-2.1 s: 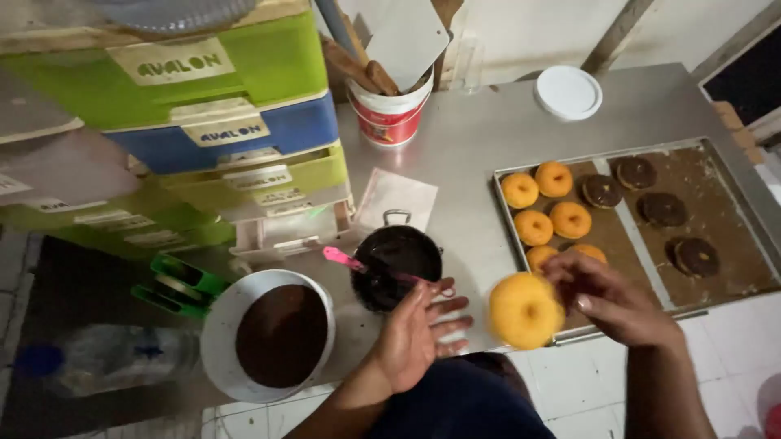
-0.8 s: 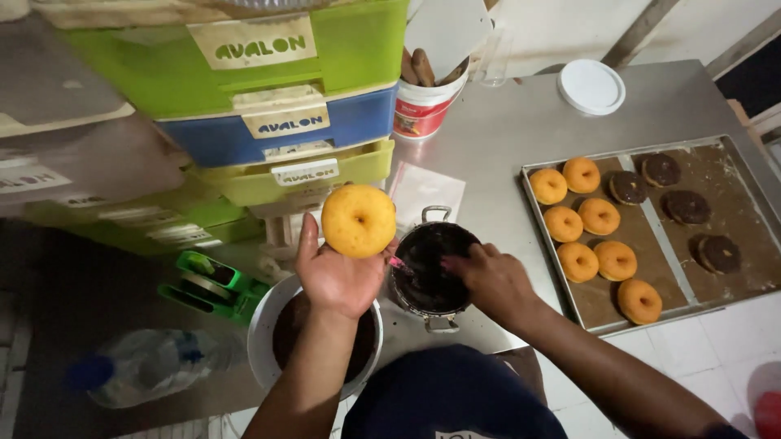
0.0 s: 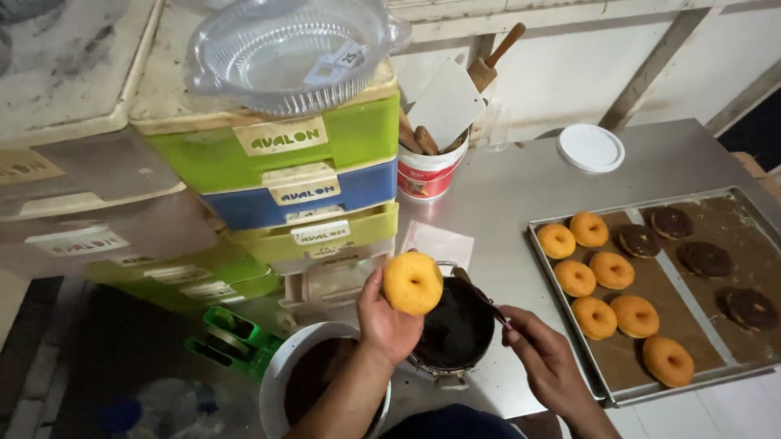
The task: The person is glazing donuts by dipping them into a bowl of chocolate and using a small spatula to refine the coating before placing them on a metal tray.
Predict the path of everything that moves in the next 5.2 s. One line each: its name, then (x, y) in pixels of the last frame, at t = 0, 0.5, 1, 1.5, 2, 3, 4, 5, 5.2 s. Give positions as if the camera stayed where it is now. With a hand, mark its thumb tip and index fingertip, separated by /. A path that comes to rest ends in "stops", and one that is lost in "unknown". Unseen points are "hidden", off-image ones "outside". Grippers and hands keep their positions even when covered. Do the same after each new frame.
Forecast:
ring donut: (412, 283) (422, 293) (432, 295) (422, 292) (425, 293) (424, 292) (425, 299) (447, 317) (445, 313)
small pink-handled spatula: (486, 301) (457, 298) (446, 316) (462, 323) (473, 310) (478, 294) (478, 296) stops
left hand: (379, 265)/(409, 251) (391, 274)/(421, 259) (401, 273)/(434, 266) (392, 273)/(424, 265) (392, 276)/(426, 263) (386, 276)/(422, 260) (393, 271)/(430, 264) (426, 287)/(451, 286) (423, 284)/(449, 282)
right hand: (510, 333)/(496, 314) (480, 328)/(469, 300) (472, 347)/(458, 314) (498, 353)/(477, 325) (496, 344)/(485, 312) (497, 323)/(491, 299) (500, 314)/(491, 304) (514, 317)/(495, 302) (511, 321)/(493, 306)

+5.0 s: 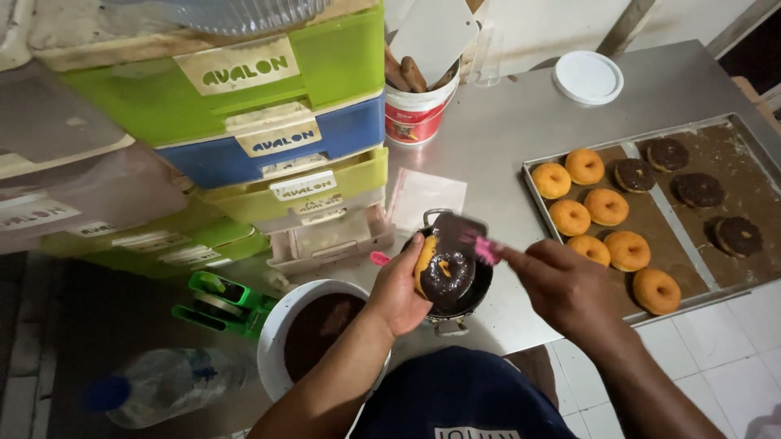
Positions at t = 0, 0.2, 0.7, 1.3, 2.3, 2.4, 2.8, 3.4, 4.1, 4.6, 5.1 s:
ring donut: (444, 268) (442, 264) (421, 247) (403, 246) (408, 249) (413, 254) (411, 250) (409, 240) (400, 234) (396, 237) (410, 247)
small pink-handled spatula: (483, 249) (480, 251) (485, 260) (447, 282) (472, 251) (481, 240) (456, 264) (455, 290) (461, 263) (463, 265) (474, 253)
left hand: (421, 239)/(447, 236) (418, 236)/(445, 233) (391, 228)/(421, 219) (374, 241)/(414, 217) (385, 235)/(410, 219) (385, 231)/(414, 226) (378, 230)/(409, 217) (385, 233)/(416, 215) (349, 232)/(394, 206) (342, 233)/(398, 207) (352, 232)/(404, 213)
right hand: (517, 265)/(496, 251) (513, 269)/(494, 256) (514, 278)/(501, 257) (473, 303)/(463, 281) (494, 276)/(486, 254) (499, 262)/(491, 245) (481, 288)/(472, 267) (474, 303)/(465, 293) (488, 277)/(477, 265) (485, 284)/(477, 267) (493, 275)/(484, 256)

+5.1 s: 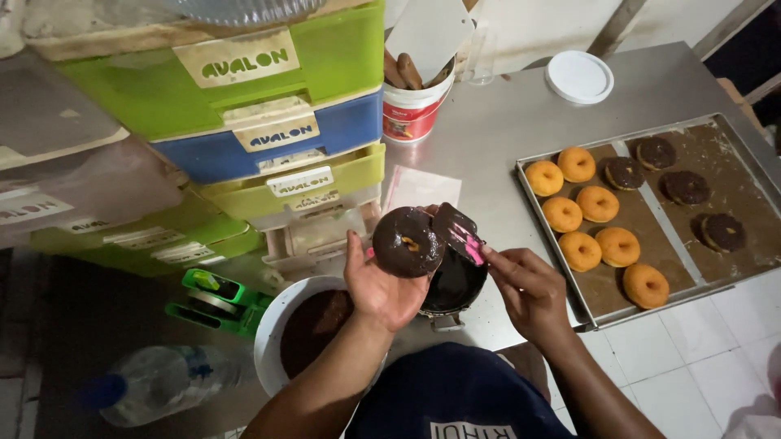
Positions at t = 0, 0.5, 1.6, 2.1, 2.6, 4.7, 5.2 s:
ring donut: (409, 243) (405, 242) (401, 242) (383, 289) hidden (756, 257) (655, 208)
small pink-handled spatula: (472, 249) (475, 251) (490, 275) stops
left hand: (351, 227)/(402, 209) (345, 229)/(411, 207) (330, 227)/(396, 200) (316, 280)/(361, 236) outside/(121, 413) unknown
right hand: (491, 270)/(483, 251) (495, 272)/(487, 258) (496, 263)/(479, 228) (448, 234)/(383, 258) unknown

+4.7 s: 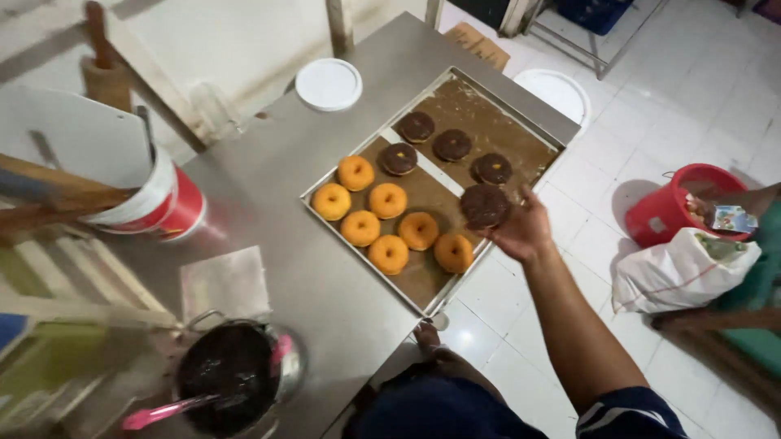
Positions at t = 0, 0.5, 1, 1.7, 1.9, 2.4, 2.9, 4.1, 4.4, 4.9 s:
ring donut: (484, 207) (429, 180) (429, 188) stops
ring donut: (453, 252) (453, 252) (447, 254) outside outside outside outside (155, 422) (153, 420) (167, 416)
small pink-handled spatula: (279, 352) (279, 352) (279, 352) (279, 352) (279, 352) (246, 367) (301, 362) (200, 417) (187, 420) (214, 414)
right hand: (519, 185)/(481, 187) (452, 162)/(433, 177) (442, 269)/(441, 231) (318, 373)/(294, 334) (297, 354)/(259, 361) (245, 379)/(237, 368) (322, 373)/(313, 368) (234, 431)/(197, 424) (220, 431)/(180, 424) (255, 425)/(217, 417)

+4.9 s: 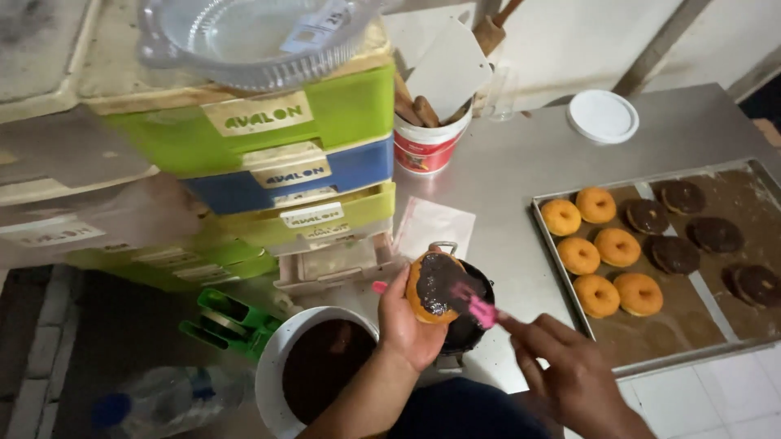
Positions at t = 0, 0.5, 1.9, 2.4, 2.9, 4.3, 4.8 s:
ring donut: (436, 288) (417, 280) (417, 282) (412, 291) (425, 310) (412, 295) (413, 293)
small pink-handled spatula: (481, 311) (484, 319) (510, 302) (477, 291) (480, 291) (507, 299) (500, 295)
left hand: (406, 262)/(437, 250) (375, 270)/(400, 244) (379, 268)/(411, 247) (368, 277)/(394, 245) (393, 277)/(436, 273) (389, 269)/(418, 266) (384, 271)/(406, 263)
right hand: (517, 342)/(501, 314) (524, 350)/(506, 324) (543, 340)/(527, 308) (508, 314)/(494, 295) (513, 313)/(501, 289) (531, 324)/(522, 302) (523, 323)/(515, 300)

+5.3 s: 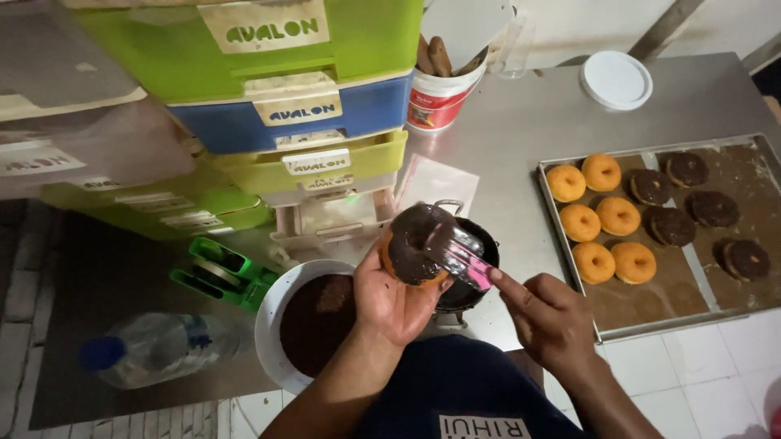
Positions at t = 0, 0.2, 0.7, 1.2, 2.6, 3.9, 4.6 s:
ring donut: (419, 245) (404, 245) (397, 254) (371, 253) (413, 243) (414, 258) (408, 257)
small pink-handled spatula: (475, 270) (507, 258) (489, 237) (462, 260) (464, 282) (482, 262) (480, 264)
left hand: (394, 230)/(424, 210) (381, 233)/(400, 204) (368, 238)/(389, 224) (338, 249)/(363, 241) (365, 235)/(409, 204) (372, 237)/(414, 220) (361, 246)/(401, 222)
right hand: (506, 289)/(497, 273) (529, 284)/(525, 265) (513, 265)/(502, 243) (484, 271)/(473, 265) (506, 308)/(492, 290) (513, 287)/(504, 266) (517, 291)/(503, 267)

